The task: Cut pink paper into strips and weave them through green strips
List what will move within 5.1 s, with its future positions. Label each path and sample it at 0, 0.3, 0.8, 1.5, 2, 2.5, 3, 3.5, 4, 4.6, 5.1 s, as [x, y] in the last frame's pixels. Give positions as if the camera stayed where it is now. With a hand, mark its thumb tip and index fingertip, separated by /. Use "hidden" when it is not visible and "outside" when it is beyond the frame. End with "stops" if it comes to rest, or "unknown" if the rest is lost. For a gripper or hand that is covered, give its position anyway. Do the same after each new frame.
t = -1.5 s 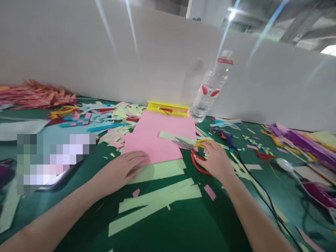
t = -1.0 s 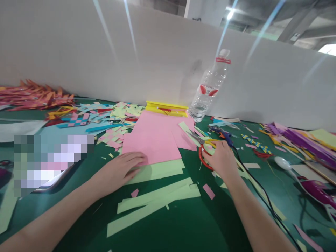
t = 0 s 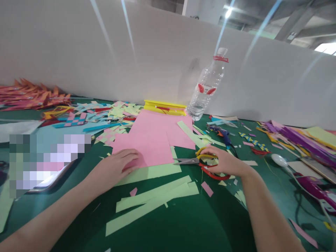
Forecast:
red and yellow scissors: [200, 162] [200, 162] [191, 161] [190, 162] [191, 161] [192, 163] [184, 163] [185, 166] [179, 165] [176, 166] [173, 168]
long light green paper strip: [153, 194] [153, 194] [153, 194] [153, 194] [153, 194] [153, 194] [153, 194] [153, 194] [149, 196] [145, 197] [140, 201]
left hand: [136, 166]/[141, 157] [136, 165]/[141, 157] [138, 165]/[141, 158] [152, 164]/[155, 162] [162, 154]/[169, 149] [162, 153]/[169, 148] [161, 152]/[170, 148] [158, 151]/[168, 148] stops
right hand: [207, 168]/[199, 156] [208, 167]/[200, 157] [198, 167]/[190, 155] [196, 167]/[189, 156] [198, 167]/[191, 156] [199, 168]/[191, 157] [192, 171]/[186, 159] [194, 173]/[187, 161] [186, 174]/[181, 161] [183, 175]/[177, 160] [180, 177]/[174, 164]

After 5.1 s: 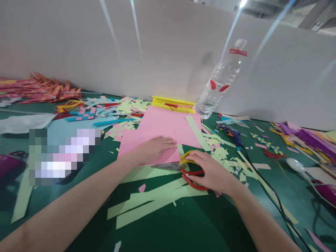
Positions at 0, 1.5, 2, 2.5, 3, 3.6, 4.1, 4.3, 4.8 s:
red and yellow scissors: [181, 167] [196, 153] [197, 166] [201, 165] [201, 165] [191, 165] [187, 163] stops
pink paper sheet: [150, 148] [157, 148] [158, 149] [158, 149] [159, 149] [161, 149] stops
left hand: [163, 148]/[177, 146] [161, 146]/[165, 137] [161, 145]/[167, 137] [161, 145]/[167, 137] [162, 145]/[167, 137] [164, 145]/[168, 138] [168, 146]/[171, 143] stops
right hand: [188, 176]/[182, 163] [200, 162]/[200, 150] [204, 176]/[198, 159] [209, 175]/[201, 160] [208, 175]/[201, 160] [199, 173]/[193, 161] [194, 173]/[190, 158] stops

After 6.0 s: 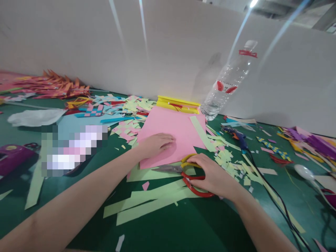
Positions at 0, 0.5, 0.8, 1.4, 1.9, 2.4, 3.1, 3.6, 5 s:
red and yellow scissors: [182, 169] [179, 170] [176, 172] [172, 173] [175, 178] [208, 145] [209, 148] [209, 146] [215, 149]
pink paper sheet: [166, 149] [166, 149] [166, 149] [166, 149] [166, 149] [166, 148] [164, 147] [165, 140] [177, 154]
long light green paper strip: [146, 197] [139, 201] [137, 202] [132, 205] stops
left hand: [171, 146]/[175, 142] [171, 145]/[175, 142] [172, 145]/[175, 142] [172, 145]/[176, 143] [171, 145]/[176, 142] [169, 144]/[171, 143] [157, 162]/[162, 152] [155, 150]/[155, 153] [159, 148]/[161, 139]
right hand: [191, 180]/[186, 166] [187, 181]/[182, 167] [185, 182]/[179, 168] [181, 183]/[175, 169] [186, 185]/[178, 171] [209, 151]/[213, 143] [210, 152]/[212, 147] [212, 151]/[211, 148] [186, 150]/[189, 133]

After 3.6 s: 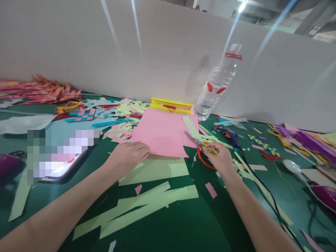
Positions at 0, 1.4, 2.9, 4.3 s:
pink paper sheet: [158, 142] [170, 155] [160, 153] [169, 149]
left hand: [147, 152]/[148, 155] [151, 151]/[154, 141] [153, 145]/[158, 147] [159, 154]/[157, 144]
right hand: [205, 150]/[204, 148] [177, 151]/[180, 134] [167, 174]/[169, 135] [167, 149]/[168, 142]

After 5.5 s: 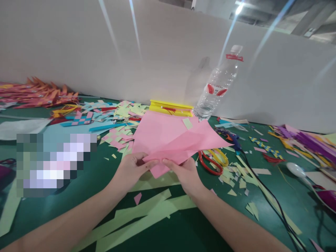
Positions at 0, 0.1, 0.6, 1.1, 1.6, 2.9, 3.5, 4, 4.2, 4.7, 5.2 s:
pink paper sheet: [177, 149] [177, 149] [175, 149] [173, 151] [174, 149] [172, 147] [172, 148] [193, 144] [186, 140] [180, 121] [160, 125]
left hand: [161, 160]/[145, 169] [161, 160]/[144, 169] [160, 161]/[144, 169] [159, 160]/[148, 166] [158, 160]/[145, 165] [155, 157]/[149, 163] [154, 157]/[148, 164] [159, 158]/[158, 167] [158, 155]/[156, 165] [156, 154]/[154, 160] [161, 159]/[151, 165]
right hand: [164, 159]/[163, 155] [163, 159]/[164, 155] [170, 153]/[169, 154] [176, 147]/[176, 152] [176, 147]/[175, 150] [187, 140]/[187, 141] [187, 140]/[187, 140] [155, 169]/[153, 165] [155, 169]/[154, 171] [163, 160]/[165, 168] [169, 153]/[169, 165]

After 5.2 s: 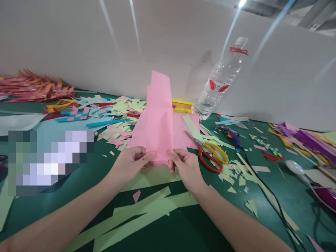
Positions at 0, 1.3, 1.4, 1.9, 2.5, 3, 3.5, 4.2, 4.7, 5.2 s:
pink paper sheet: [160, 121] [176, 141] [177, 143] [176, 146] [167, 167] [166, 167] [166, 167] [162, 190] [162, 199] [166, 202]
left hand: [160, 157]/[150, 163] [164, 172]/[154, 179] [164, 171]/[154, 179] [162, 171]/[151, 177] [158, 161]/[148, 172] [159, 161]/[149, 170] [159, 162]/[149, 169] [157, 157]/[140, 168] [159, 159]/[146, 169] [157, 156]/[143, 167]
right hand: [169, 150]/[169, 162] [167, 159]/[167, 154] [170, 153]/[171, 155] [182, 141]/[185, 156] [170, 155]/[174, 167] [168, 157]/[166, 160] [169, 156]/[165, 159] [165, 164]/[163, 166] [164, 161]/[168, 166] [164, 159]/[178, 167]

